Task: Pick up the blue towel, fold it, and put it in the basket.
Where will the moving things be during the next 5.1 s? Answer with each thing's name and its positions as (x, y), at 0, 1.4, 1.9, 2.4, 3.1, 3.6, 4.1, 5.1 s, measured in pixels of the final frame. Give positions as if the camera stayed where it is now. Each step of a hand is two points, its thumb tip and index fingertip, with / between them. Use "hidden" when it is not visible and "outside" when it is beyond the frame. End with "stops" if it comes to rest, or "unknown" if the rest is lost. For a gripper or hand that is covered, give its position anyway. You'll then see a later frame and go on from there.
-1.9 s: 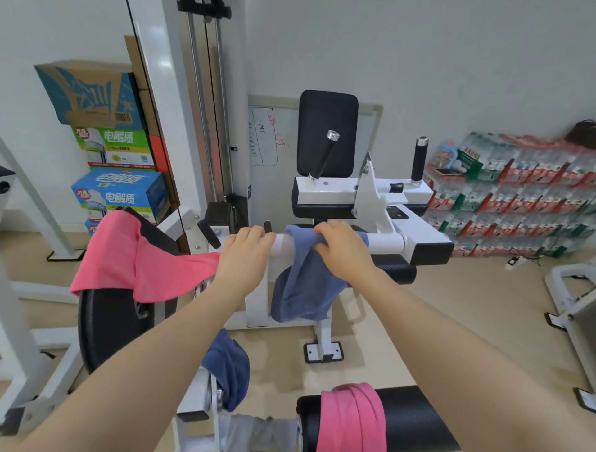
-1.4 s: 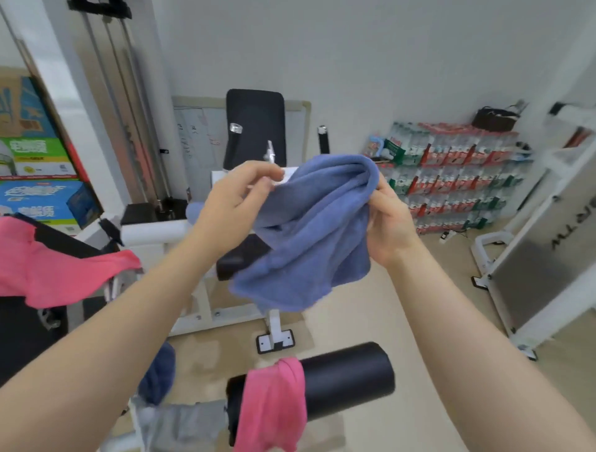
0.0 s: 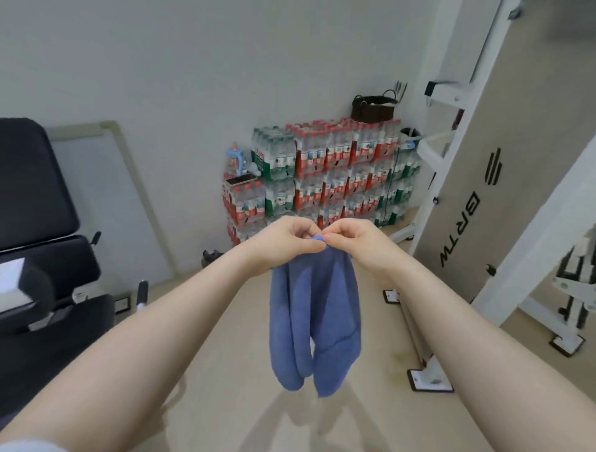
blue towel: (315, 312) (319, 125) (312, 126) (314, 138) (322, 137) (316, 135) (310, 131) (289, 129)
left hand: (328, 237)/(326, 241) (302, 108)/(295, 110) (290, 100)/(287, 104) (304, 116)/(303, 119) (322, 123)/(317, 119) (285, 128)/(277, 128) (287, 125)/(285, 129) (256, 138)/(260, 141)
right hand: (324, 229)/(320, 236) (337, 107)/(336, 112) (321, 102)/(320, 106) (314, 118)/(316, 121) (331, 111)/(331, 113) (290, 121)/(285, 123) (279, 110)/(276, 111) (257, 126)/(252, 120)

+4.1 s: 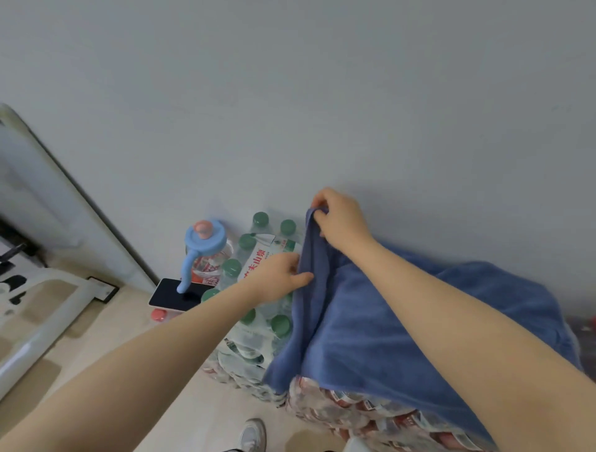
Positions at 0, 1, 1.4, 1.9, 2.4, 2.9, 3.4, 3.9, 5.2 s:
blue towel: (382, 331) (319, 273) (341, 287) (341, 298) (368, 317) (356, 318) (350, 328) (322, 299) (275, 289)
left hand: (310, 271)/(305, 272) (203, 260)/(210, 271) (189, 266)/(215, 271) (199, 261)/(208, 253) (329, 310)/(319, 265) (443, 408)/(438, 343) (404, 347)/(421, 331) (192, 303)/(191, 282) (222, 308)/(205, 302)
right hand: (320, 210)/(312, 208) (241, 222)/(247, 195) (276, 239)/(291, 220) (259, 250)/(269, 221) (396, 346)/(414, 312) (564, 449)/(568, 448) (528, 405)/(527, 414) (246, 288)/(248, 305) (226, 294)/(230, 289)

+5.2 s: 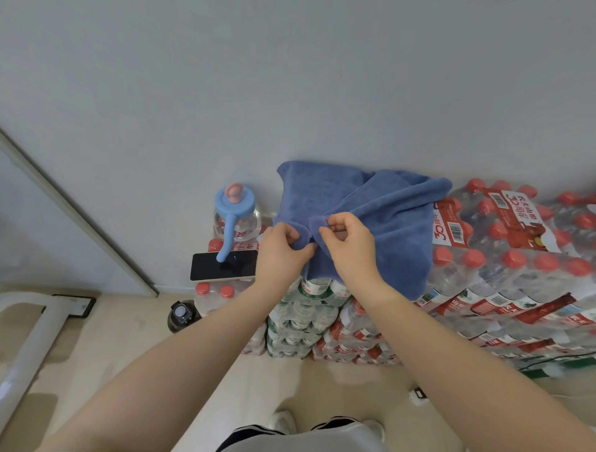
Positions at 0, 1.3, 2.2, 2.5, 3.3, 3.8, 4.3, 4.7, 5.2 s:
blue towel: (368, 210) (380, 210) outside (522, 348) (468, 228) (471, 224) (498, 232) (500, 232) (529, 247)
left hand: (314, 242)/(298, 240) (325, 193)/(338, 195) (436, 333)/(435, 305) (421, 274)/(439, 274) (393, 151)/(398, 153) (405, 180)/(400, 172) (417, 266)/(409, 264) (428, 266)/(419, 263) (440, 280)/(460, 265)
right hand: (322, 226)/(323, 222) (407, 248)/(409, 227) outside outside (522, 170)/(520, 161) (530, 207)/(533, 193) (588, 279)/(581, 272) (571, 288)/(586, 266) outside/(595, 297)

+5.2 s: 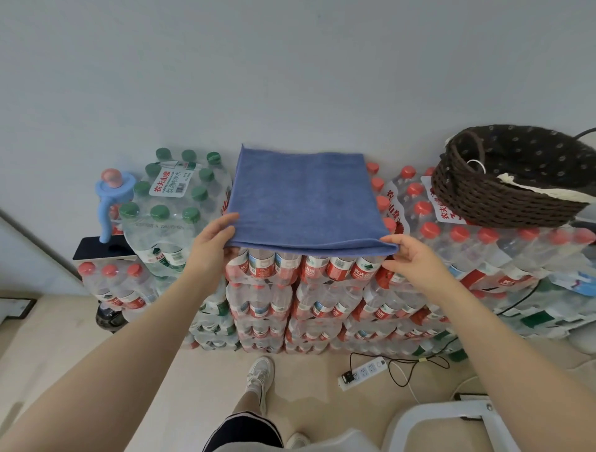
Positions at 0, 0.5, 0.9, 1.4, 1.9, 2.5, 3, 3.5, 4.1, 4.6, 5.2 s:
blue towel: (307, 200) (314, 215) (312, 204) (310, 200) (308, 198) (313, 197) (306, 196) (332, 196) (335, 194) (321, 195) (314, 195)
left hand: (232, 232)/(242, 217) (237, 253)/(243, 248) (247, 181)/(253, 181) (249, 168)/(248, 177) (255, 165)/(249, 156) (298, 202)/(291, 164) (352, 196)/(342, 171) (375, 207)/(363, 176) (335, 187)/(340, 171) (321, 176)/(335, 164) (304, 178)/(299, 163)
right hand: (383, 262)/(376, 244) (408, 246)/(406, 251) (395, 188)/(387, 192) (381, 171)/(376, 182) (370, 167)/(378, 165) (354, 184)/(371, 170) (380, 188)/(379, 200) (396, 184)/(402, 182) (359, 169)/(358, 166) (334, 182)/(330, 169) (312, 194)/(325, 171)

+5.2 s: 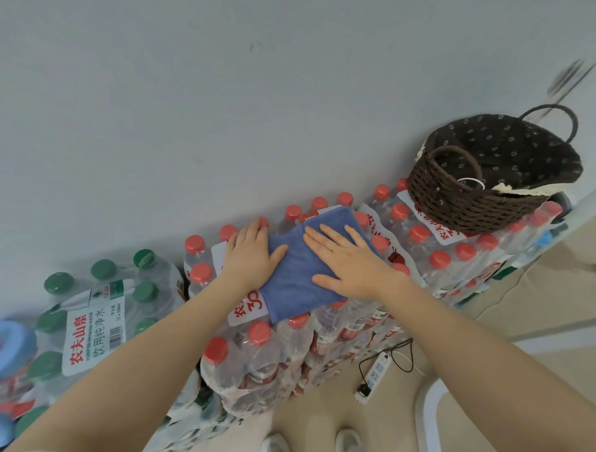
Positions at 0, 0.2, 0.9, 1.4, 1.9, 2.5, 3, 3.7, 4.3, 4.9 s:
blue towel: (305, 266) (303, 267) (329, 257) (355, 252) (357, 248) (343, 249) (398, 205) (528, 132) (518, 142) (566, 129)
left hand: (283, 246)/(264, 224) (284, 246)/(265, 243) (318, 212)/(318, 220) (347, 232)/(349, 226) (373, 282)/(357, 221) (324, 279)/(340, 214) (364, 191)/(365, 181) (517, 105)/(499, 115) (497, 133)/(483, 129) (466, 128)/(457, 132)
right hand: (310, 276)/(307, 231) (310, 271)/(309, 227) (346, 220)/(329, 224) (348, 241)/(353, 238) (362, 248)/(364, 233) (335, 302)/(351, 238) (427, 203)/(418, 195) (539, 143)/(556, 138) (504, 174)/(486, 161) (477, 124)/(467, 133)

